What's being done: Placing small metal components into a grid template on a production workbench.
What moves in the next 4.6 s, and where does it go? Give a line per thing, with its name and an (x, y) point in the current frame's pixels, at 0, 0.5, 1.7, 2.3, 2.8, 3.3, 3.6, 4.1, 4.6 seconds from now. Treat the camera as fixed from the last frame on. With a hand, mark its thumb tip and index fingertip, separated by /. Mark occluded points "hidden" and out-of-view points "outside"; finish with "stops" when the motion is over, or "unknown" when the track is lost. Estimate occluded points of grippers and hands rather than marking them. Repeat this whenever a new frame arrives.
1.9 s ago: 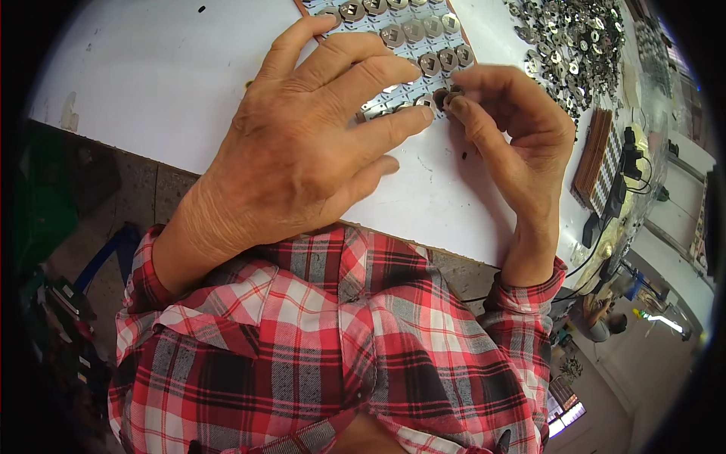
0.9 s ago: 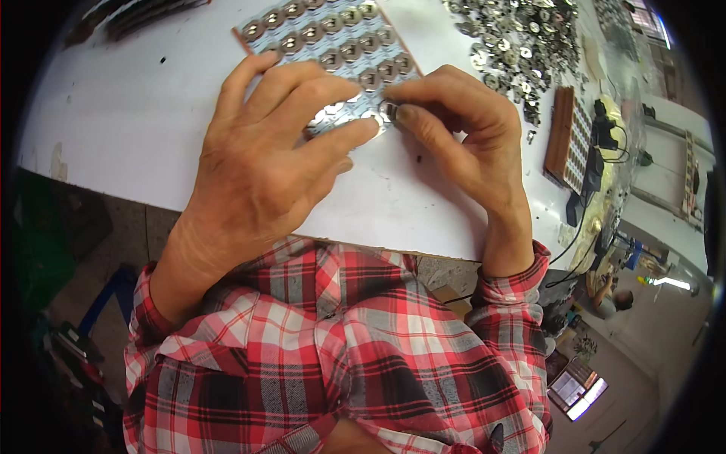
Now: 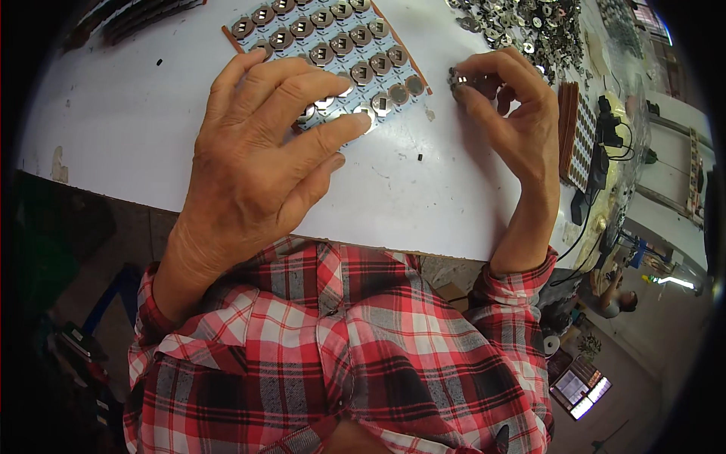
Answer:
round metal clip: (382, 102) (382, 102) (382, 102) (382, 102) (382, 102) (382, 102) (382, 102) (382, 102) (375, 122)
round metal clip: (459, 81) (434, 103) (400, 95) (400, 95) (388, 102) (388, 102) (388, 102) (388, 102) (391, 117)
round metal clip: hidden hidden hidden hidden (467, 81) (450, 93) (447, 91) (421, 97) (419, 110)
left hand: (311, 154)/(360, 121) (316, 156)/(361, 118) (328, 152)/(372, 115) (325, 148)/(369, 116) (311, 151)/(361, 119) (323, 160)/(361, 121) (322, 159)/(360, 118) (325, 161)/(372, 120) (324, 165)/(374, 131)
right hand: (466, 93)/(466, 70) (446, 105)/(440, 87) (413, 95)/(412, 81) (428, 91)/(422, 69) (477, 92)/(472, 73) (459, 87)/(442, 71) (452, 87)/(432, 71) (435, 98)/(421, 91) (431, 112)/(425, 108)

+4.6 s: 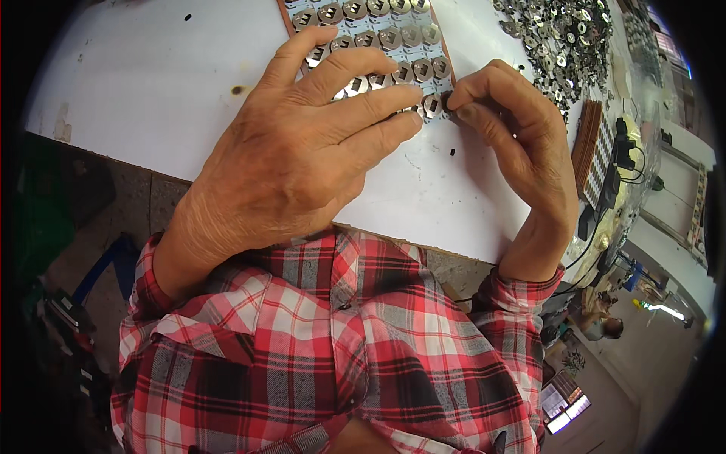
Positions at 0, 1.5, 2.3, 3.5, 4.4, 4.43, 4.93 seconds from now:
light-blue circuit panel filled with metal clips: (369, 54) (376, 56) (379, 42) hidden hidden hidden hidden
light-blue circuit panel with dark round pads: (599, 159) (599, 159) (599, 159) (601, 150) (431, 154) (435, 151) (426, 136)
round metal clip: (413, 110) (410, 126) hidden hidden hidden hidden hidden
round metal clip: (431, 107) (431, 125) hidden hidden hidden hidden hidden
round metal clip: (453, 104) (446, 122) hidden hidden hidden hidden hidden
round metal clip: hidden hidden hidden hidden (488, 80) (489, 80) (500, 70)
left hand: (350, 148)/(408, 119) (365, 145)/(403, 130) (437, 112)/outside outside (333, 148)/(417, 119) (335, 141)/(424, 110) (397, 209)/(414, 156)
right hand: (465, 108)/(459, 103) (460, 128)/(458, 102) (564, 88)/(567, 84) (593, 133)/(620, 146) (495, 85)/(499, 73) (495, 84)/(499, 72) (510, 83)/(507, 67)

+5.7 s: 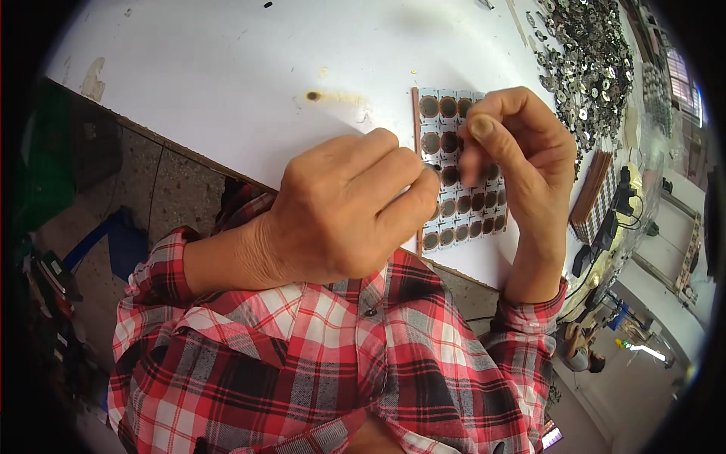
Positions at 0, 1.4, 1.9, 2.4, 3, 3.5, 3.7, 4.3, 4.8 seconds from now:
round metal clip: (468, 127) (438, 139) (434, 139) (453, 114) (442, 117) (432, 115) stops
left hand: (399, 190)/(423, 178) (407, 134)/(415, 128) (413, 148)/(424, 128) (406, 245)/(430, 192) (418, 241)/(427, 202) (413, 251)/(428, 200) stops
right hand: (479, 121)/(469, 113) (464, 137)/(454, 111) (442, 159)/(438, 119) (466, 112)/(460, 99) (453, 120)/(455, 104) (462, 125)/(459, 101) (556, 140)/(561, 128) (560, 130)/(568, 115) (539, 137)/(542, 125)

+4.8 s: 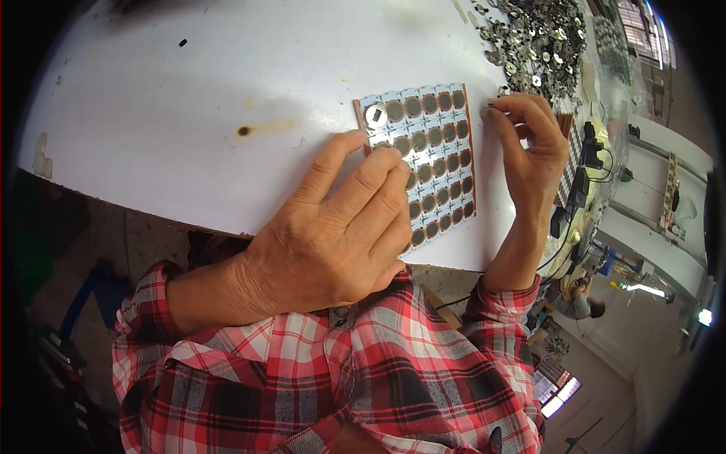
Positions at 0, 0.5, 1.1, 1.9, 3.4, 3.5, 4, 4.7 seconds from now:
round metal clip: (489, 106) (406, 112) (399, 113) stops
right hand: (493, 112)/(494, 100) (418, 108)/(411, 98) (411, 108)/(412, 94) (443, 119)/(447, 90) (435, 103)/(432, 92) (433, 103)/(431, 93) (426, 109)/(422, 95) (525, 96)/(523, 94)

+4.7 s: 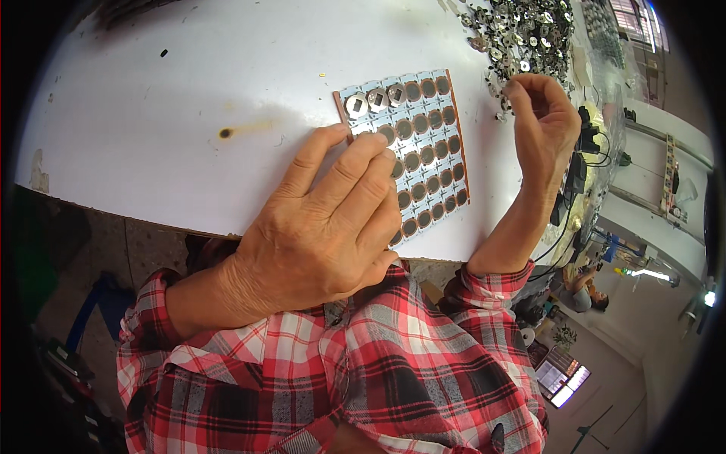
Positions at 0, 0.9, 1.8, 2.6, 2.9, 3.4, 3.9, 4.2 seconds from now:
round metal clip: (507, 87) (457, 87) (432, 91) (414, 97) (413, 93) stops
right hand: (513, 82)/(510, 80) (472, 79)/(456, 69) (447, 97)/(440, 68) (436, 87)/(418, 67) (433, 92)/(417, 53) (433, 96)/(435, 60) (486, 78)/(487, 60) (490, 81)/(492, 76)

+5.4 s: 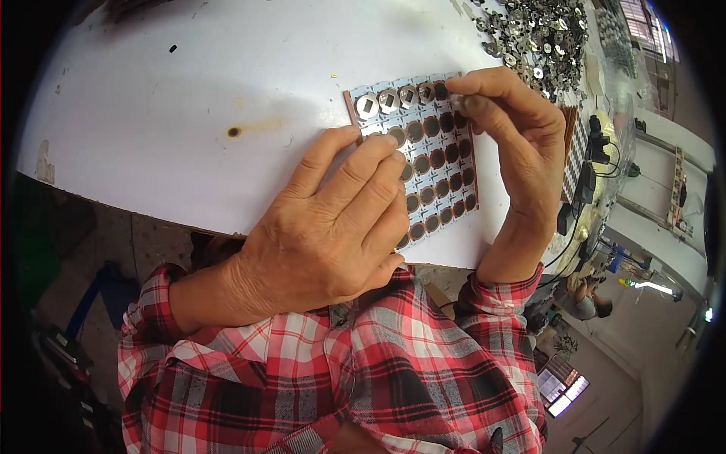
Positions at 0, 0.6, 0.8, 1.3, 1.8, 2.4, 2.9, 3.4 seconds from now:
round metal clip: (457, 102) (446, 92) stops
round metal clip: hidden hidden hidden hidden hidden (504, 124) (481, 113) (463, 92)
right hand: (472, 98)/(460, 70) (459, 90)/(451, 50) (454, 96)/(459, 56) (448, 96)/(460, 64) (449, 96)/(450, 72) (512, 129)/(514, 117) (489, 113)/(484, 102) (466, 92)/(467, 80)

